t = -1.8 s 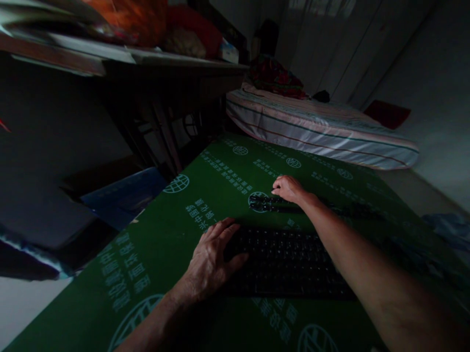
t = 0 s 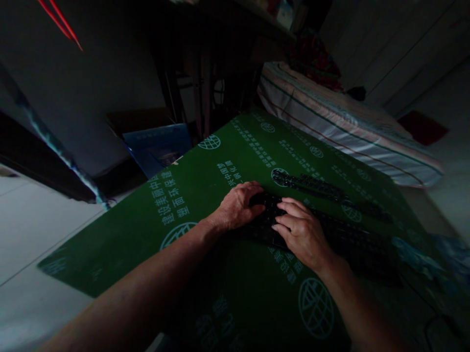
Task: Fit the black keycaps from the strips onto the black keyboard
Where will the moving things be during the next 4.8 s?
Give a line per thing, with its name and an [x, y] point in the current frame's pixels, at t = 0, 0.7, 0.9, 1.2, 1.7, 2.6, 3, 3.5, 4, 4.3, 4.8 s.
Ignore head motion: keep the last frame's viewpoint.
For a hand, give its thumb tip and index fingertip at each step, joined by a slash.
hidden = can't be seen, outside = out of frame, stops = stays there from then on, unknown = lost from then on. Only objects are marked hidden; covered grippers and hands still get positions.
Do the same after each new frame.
left hand: [263, 208]/[265, 192] [262, 208]/[265, 192] [263, 208]/[264, 192] [263, 208]/[265, 192] [263, 207]/[266, 192] [265, 196]/[266, 190] [266, 200]/[265, 190] [272, 215]/[266, 190] [269, 213]/[263, 190] stops
right hand: [275, 223]/[273, 225] [275, 230]/[272, 222] [275, 230]/[271, 221] [276, 229]/[270, 222] [270, 233]/[270, 223] [275, 234]/[272, 224] [297, 224]/[292, 213] [306, 218]/[299, 209] [312, 178]/[306, 177] [302, 173]/[299, 172] [298, 175]/[295, 173]

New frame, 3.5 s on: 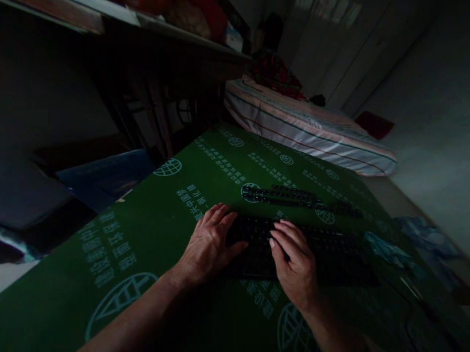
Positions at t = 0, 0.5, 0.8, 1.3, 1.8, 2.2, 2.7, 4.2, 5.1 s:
black keycap: [274, 188] [274, 188] [274, 188] [273, 186] [272, 184] [272, 205] [258, 250] hidden hidden
right hand: [277, 242]/[269, 233] [282, 192]/[277, 192] [275, 187]/[272, 186] [272, 189]/[269, 186] [271, 187]/[272, 189] [271, 207]/[270, 208] [260, 251]/[256, 251] [247, 272]/[245, 251] [255, 267]/[253, 251]

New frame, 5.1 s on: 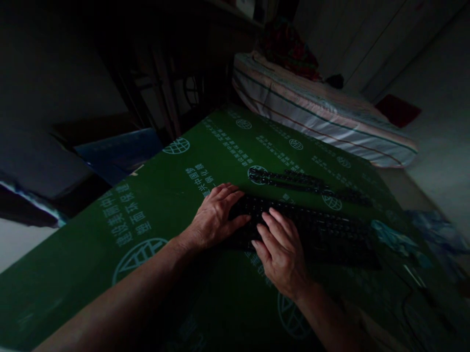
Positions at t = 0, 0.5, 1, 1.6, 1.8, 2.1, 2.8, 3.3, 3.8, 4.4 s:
black keycap: hidden hidden [284, 172] [284, 172] [284, 172] [285, 171] [284, 172] [281, 189] [268, 225] [267, 226]
right hand: [258, 242]/[257, 227] [290, 222]/[286, 213] [289, 222]/[284, 212] [294, 176]/[288, 177] [288, 172]/[284, 173] [285, 173]/[282, 172] [283, 174]/[281, 175] [281, 190]/[278, 189] [270, 226]/[265, 224] [269, 226]/[265, 228]

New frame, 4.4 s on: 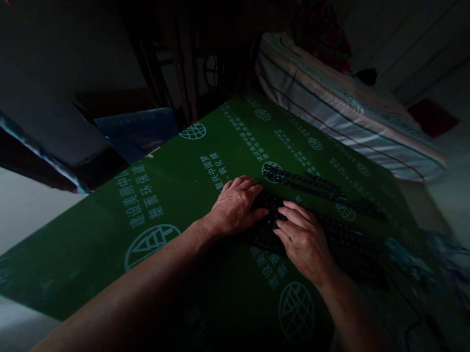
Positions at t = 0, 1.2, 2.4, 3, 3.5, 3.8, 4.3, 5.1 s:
left hand: [266, 212]/[263, 189] [266, 210]/[263, 188] [265, 209]/[262, 187] [275, 222]/[272, 196] [271, 220]/[271, 195] stops
right hand: [279, 227]/[274, 228] [267, 240]/[268, 224] [307, 227]/[307, 212] [312, 224]/[309, 213] [321, 192]/[314, 188] [311, 175]/[305, 175] [307, 174]/[303, 177] [302, 172]/[300, 172]

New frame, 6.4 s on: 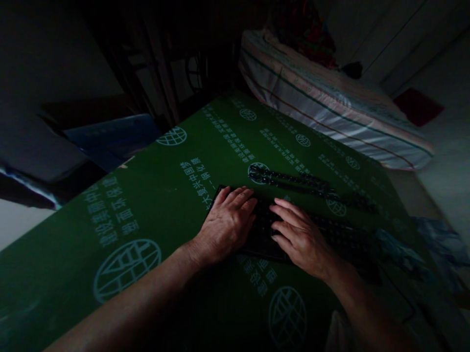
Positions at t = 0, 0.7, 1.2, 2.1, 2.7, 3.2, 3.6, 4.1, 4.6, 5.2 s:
left hand: [253, 214]/[258, 203] [245, 209]/[247, 198] [246, 210]/[247, 200] [247, 212]/[248, 200] [246, 211]/[247, 199] [247, 211]/[246, 198] [247, 211]/[247, 197] [254, 224]/[259, 213] [258, 240]/[267, 231] [257, 240]/[268, 230]
right hand: [277, 235]/[270, 235] [276, 235]/[268, 235] [276, 234]/[270, 236] [274, 242]/[266, 234] [262, 248]/[264, 230] [265, 248]/[268, 234] [273, 244]/[273, 231] [312, 226]/[308, 217] [316, 221]/[312, 213] [311, 179]/[305, 179]

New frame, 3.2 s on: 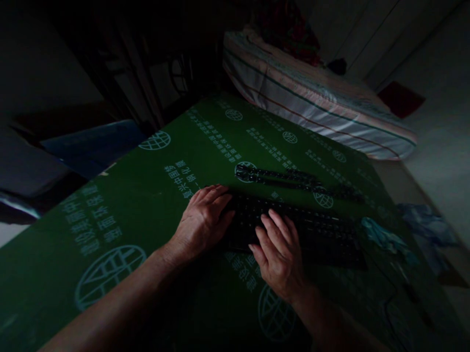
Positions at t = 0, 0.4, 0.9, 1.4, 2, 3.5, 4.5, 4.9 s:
black keycap: hidden hidden [292, 169] [292, 169] [292, 169] [288, 168] [267, 231] [265, 231]
left hand: [233, 210]/[233, 198] [233, 211]/[233, 197] [239, 223]/[245, 212] [245, 239]/[255, 229] [244, 238]/[255, 227] [244, 236]/[254, 231] [220, 205]/[222, 199] [222, 208]/[223, 201]
right hand: [252, 245]/[255, 232] [259, 241]/[258, 228] [297, 220]/[293, 212] [301, 215]/[296, 208] [296, 175]/[291, 175] [286, 173]/[287, 174] [269, 232]/[267, 233] [269, 232]/[266, 235]

